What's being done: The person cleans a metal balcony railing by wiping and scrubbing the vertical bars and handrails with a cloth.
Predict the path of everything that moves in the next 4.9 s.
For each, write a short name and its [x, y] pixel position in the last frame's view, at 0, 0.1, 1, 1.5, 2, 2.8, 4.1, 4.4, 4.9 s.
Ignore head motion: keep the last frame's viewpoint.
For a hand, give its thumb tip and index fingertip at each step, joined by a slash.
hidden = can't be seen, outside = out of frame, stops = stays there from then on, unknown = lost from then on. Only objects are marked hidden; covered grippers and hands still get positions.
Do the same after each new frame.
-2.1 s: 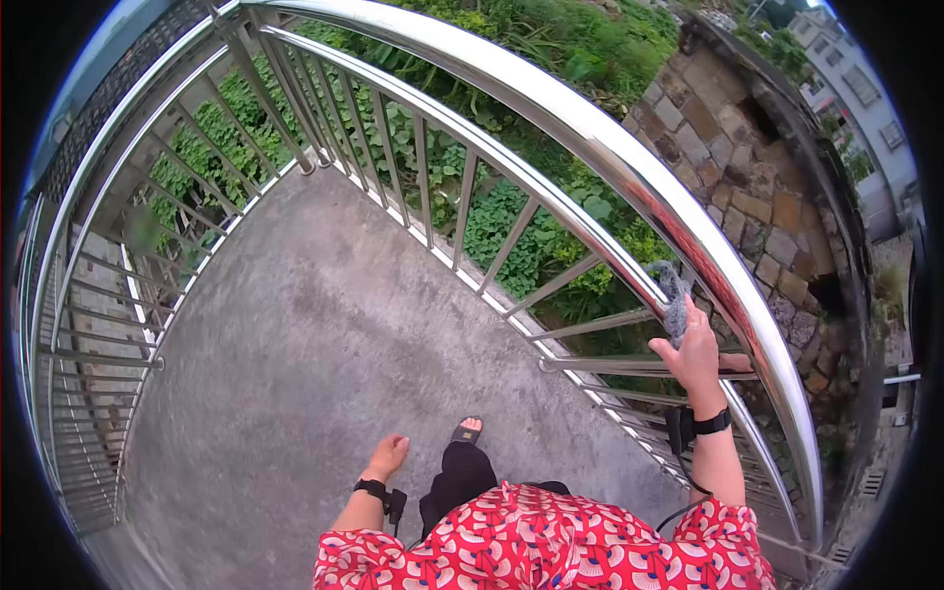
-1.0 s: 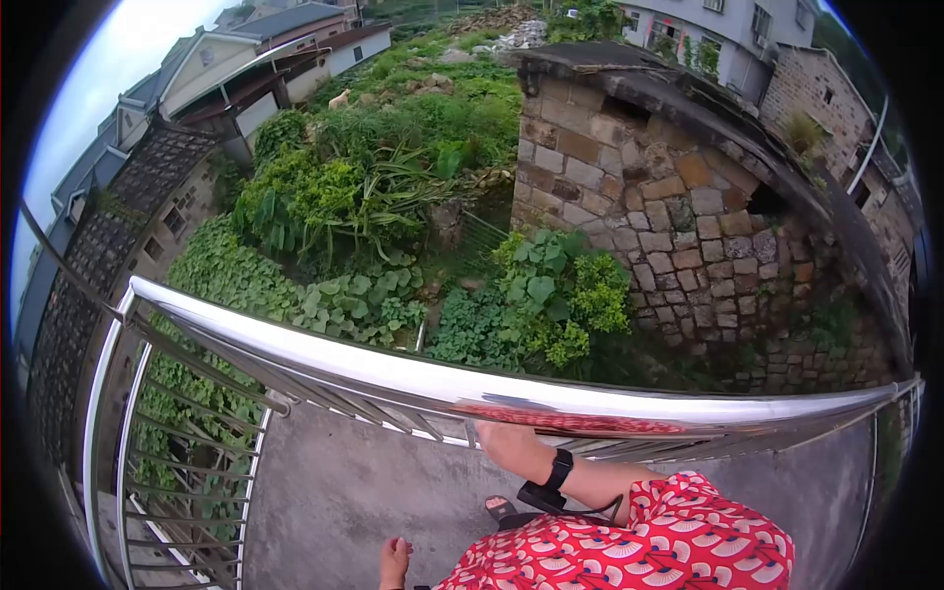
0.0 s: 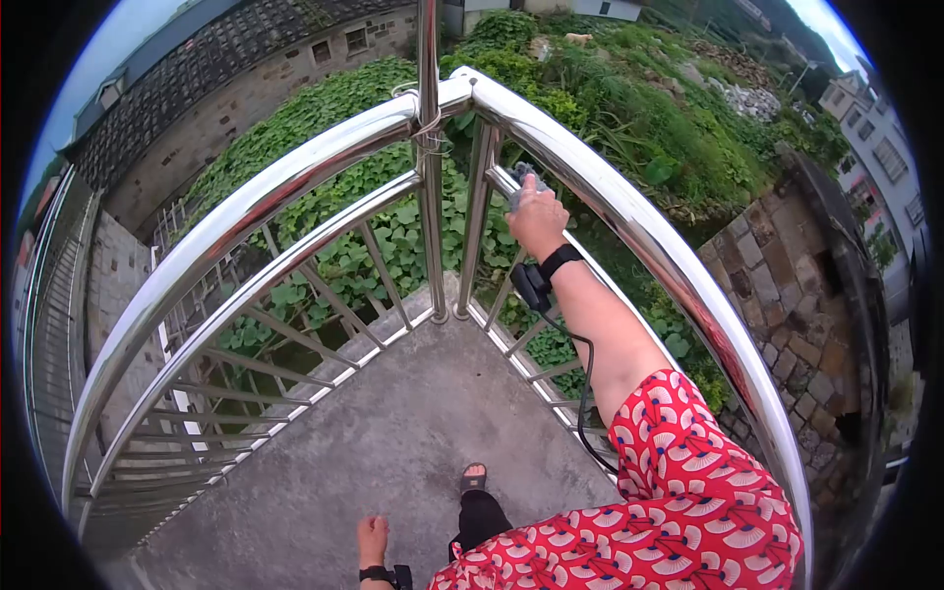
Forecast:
grey cleaning cloth: [524, 180] [495, 174] [742, 496] [787, 568] [806, 448] [786, 560] [812, 525] [809, 555] [791, 467]
left hand: [381, 514]/[382, 516] [379, 535]/[380, 538] [564, 376]/[563, 357] [777, 336]/[763, 326] [780, 345]/[751, 344] [773, 343]/[749, 347] [771, 341]/[745, 345] [775, 347]/[752, 353] [758, 373]/[772, 355]
right hand: [513, 212]/[532, 175] [490, 189]/[513, 157] [732, 503]/[756, 484] [791, 582]/[800, 561] [785, 480]/[797, 462] [792, 574]/[798, 560] [813, 537]/[814, 532] [814, 561]/[815, 555] [805, 454]/[801, 443]

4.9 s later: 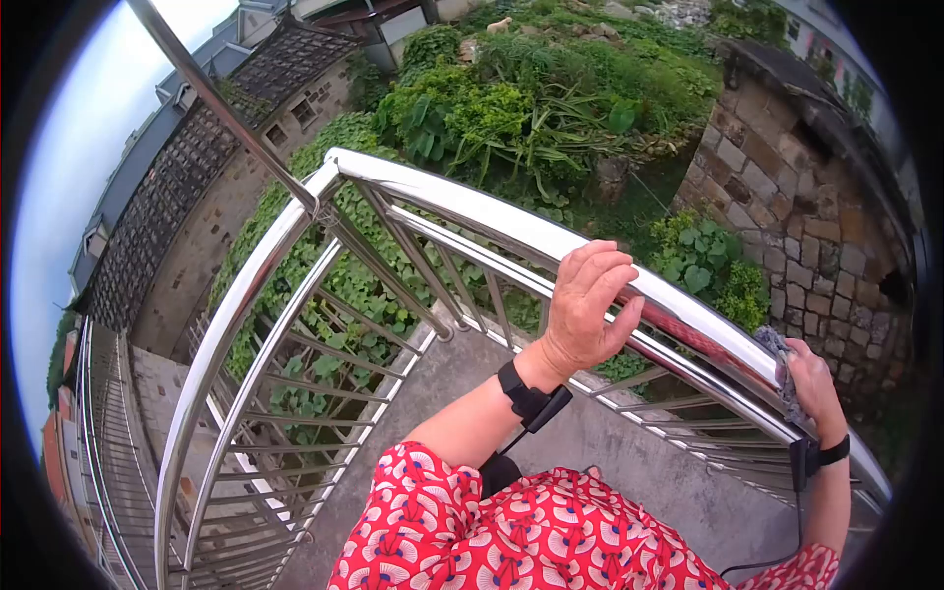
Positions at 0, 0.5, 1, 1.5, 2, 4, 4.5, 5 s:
grey cleaning cloth: [783, 372] [484, 184] [385, 163] [492, 235] hidden [690, 340] [563, 278] [434, 226]
left hand: [627, 291]/[627, 268] [262, 238]/[253, 240] [267, 230]/[265, 246] [267, 230]/[266, 245] [264, 234]/[265, 250] [293, 241]/[294, 257] unknown
right hand: [793, 352]/[788, 340] [455, 164]/[459, 182] [376, 154]/[374, 144] [510, 261]/[492, 235] [416, 201]/[416, 186] [702, 372]/[704, 352] unknown

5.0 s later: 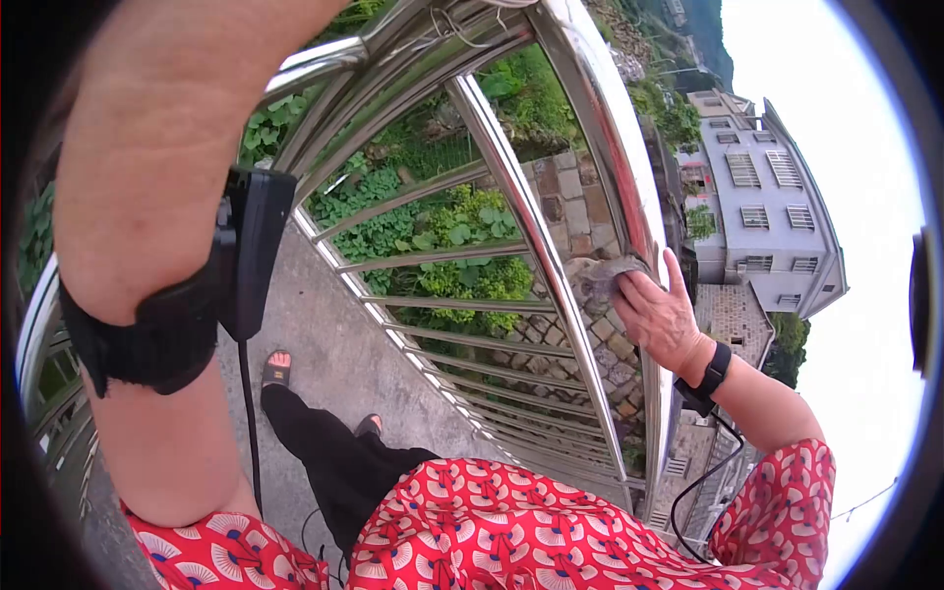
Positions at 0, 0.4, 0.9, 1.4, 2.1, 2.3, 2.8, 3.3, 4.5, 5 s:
grey cleaning cloth: [574, 192] [500, 38] [540, 152] [561, 230] [552, 215] [533, 196] [495, 284] [389, 286] hidden [408, 291]

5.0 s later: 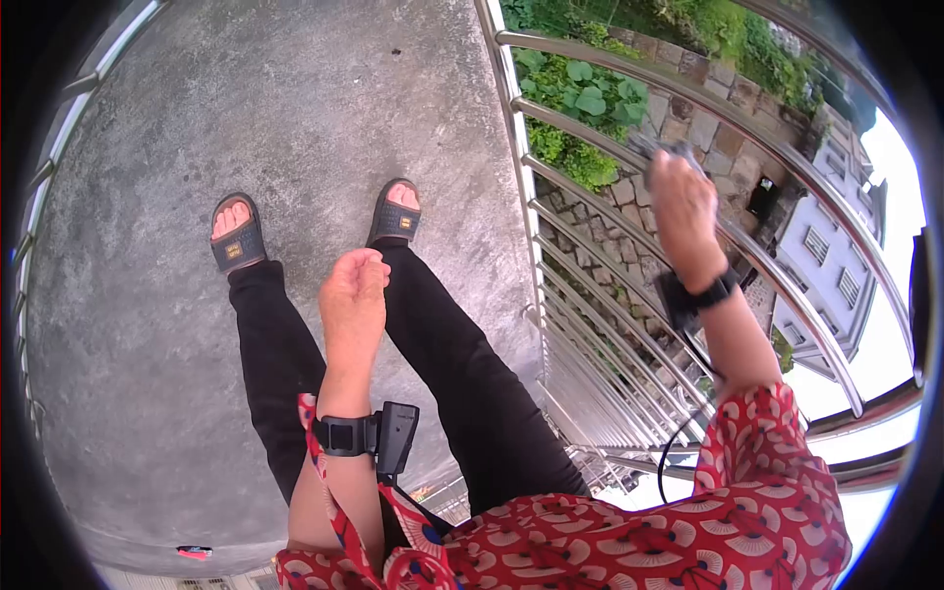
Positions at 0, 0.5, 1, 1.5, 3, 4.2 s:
grey cleaning cloth: [667, 159] [686, 259] [530, 138] [699, 265] [858, 198] [848, 181]
left hand: [373, 251]/[379, 251] [397, 248]/[401, 248] [376, 249]/[385, 253] [375, 242]/[384, 244] [360, 227]/[376, 227] [314, 232]/[336, 228]
right hand: [662, 175]/[658, 151] [685, 282]/[685, 248] [522, 151]/[527, 148] [704, 288]/[705, 282] [877, 240]/[879, 223] [856, 227]/[856, 201]

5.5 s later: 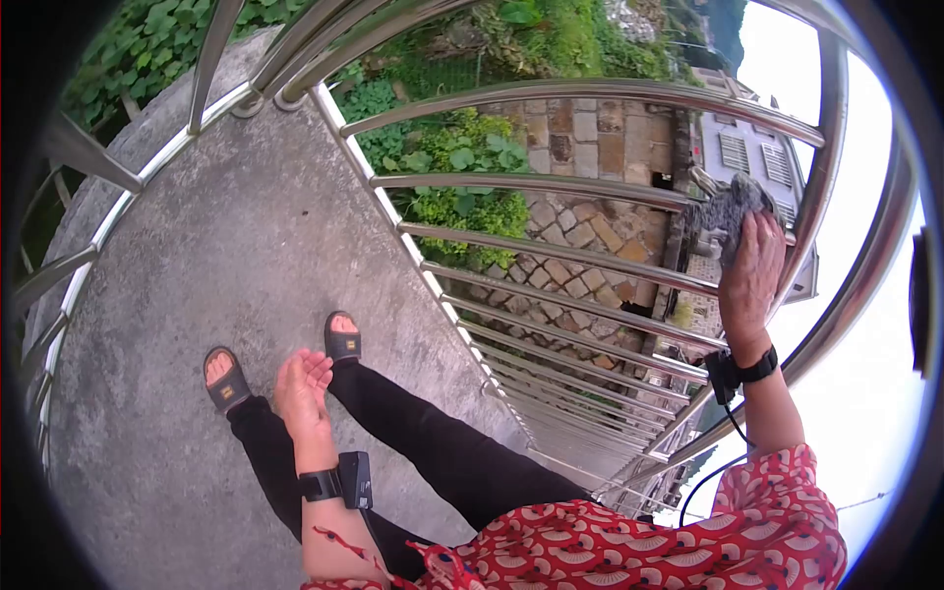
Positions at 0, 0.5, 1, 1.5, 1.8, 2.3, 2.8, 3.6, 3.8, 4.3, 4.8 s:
grey cleaning cloth: [729, 215] [630, 228] [393, 176] [475, 128] [787, 93] [459, 90] [325, 132] [463, 89] [346, 125] [501, 96] [752, 167]
left hand: [293, 350]/[303, 347] [305, 338]/[316, 337] [295, 351]/[308, 352] [293, 348]/[304, 346] [296, 334]/[307, 332] [285, 353]/[297, 348] [269, 374]/[284, 369] [249, 359]/[264, 351] [244, 364]/[258, 355] [276, 329]/[283, 327] unknown
right hand: [740, 249]/[746, 213] [639, 219]/[623, 201] [373, 178]/[388, 173] [454, 152]/[483, 118] [806, 139]/[782, 74] [503, 92]/[497, 68] [346, 128]/[349, 112] [473, 102]/[494, 80] [365, 118]/[373, 108] [532, 97]/[527, 76] [756, 174]/[761, 155]

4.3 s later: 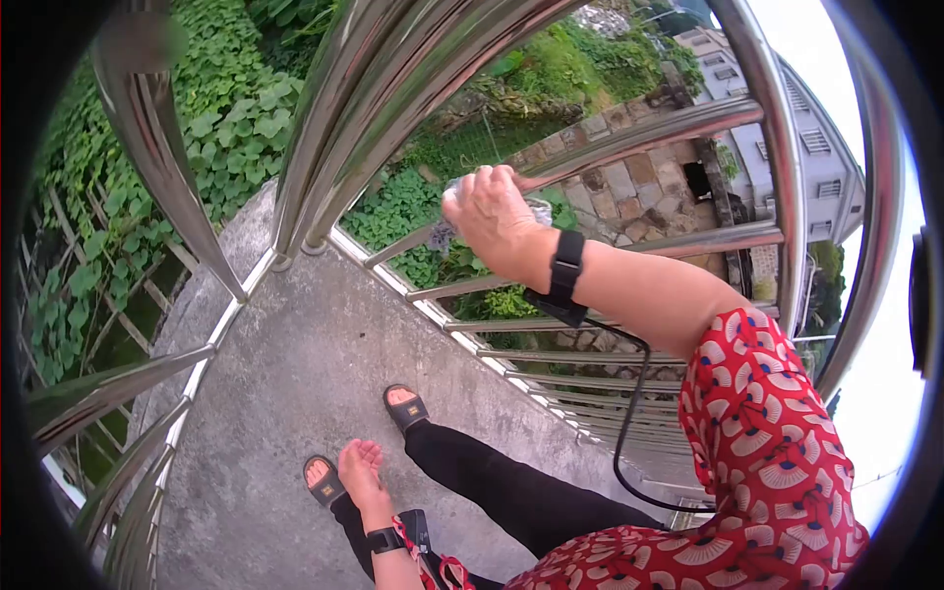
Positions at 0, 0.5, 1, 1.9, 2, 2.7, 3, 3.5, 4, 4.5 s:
grey cleaning cloth: [450, 221] [693, 181] [468, 215] [629, 1] [631, 7] [358, 203] [438, 123] [394, 166] [364, 199] [348, 221]
left hand: [349, 442]/[355, 438] [117, 474]/[55, 444] unknown
right hand: [475, 210]/[465, 191] [700, 188]/[703, 157] [441, 213]/[463, 209] outside outside [359, 192]/[348, 192] [418, 117]/[447, 107] outside [329, 209]/[334, 183] [300, 249]/[298, 233]

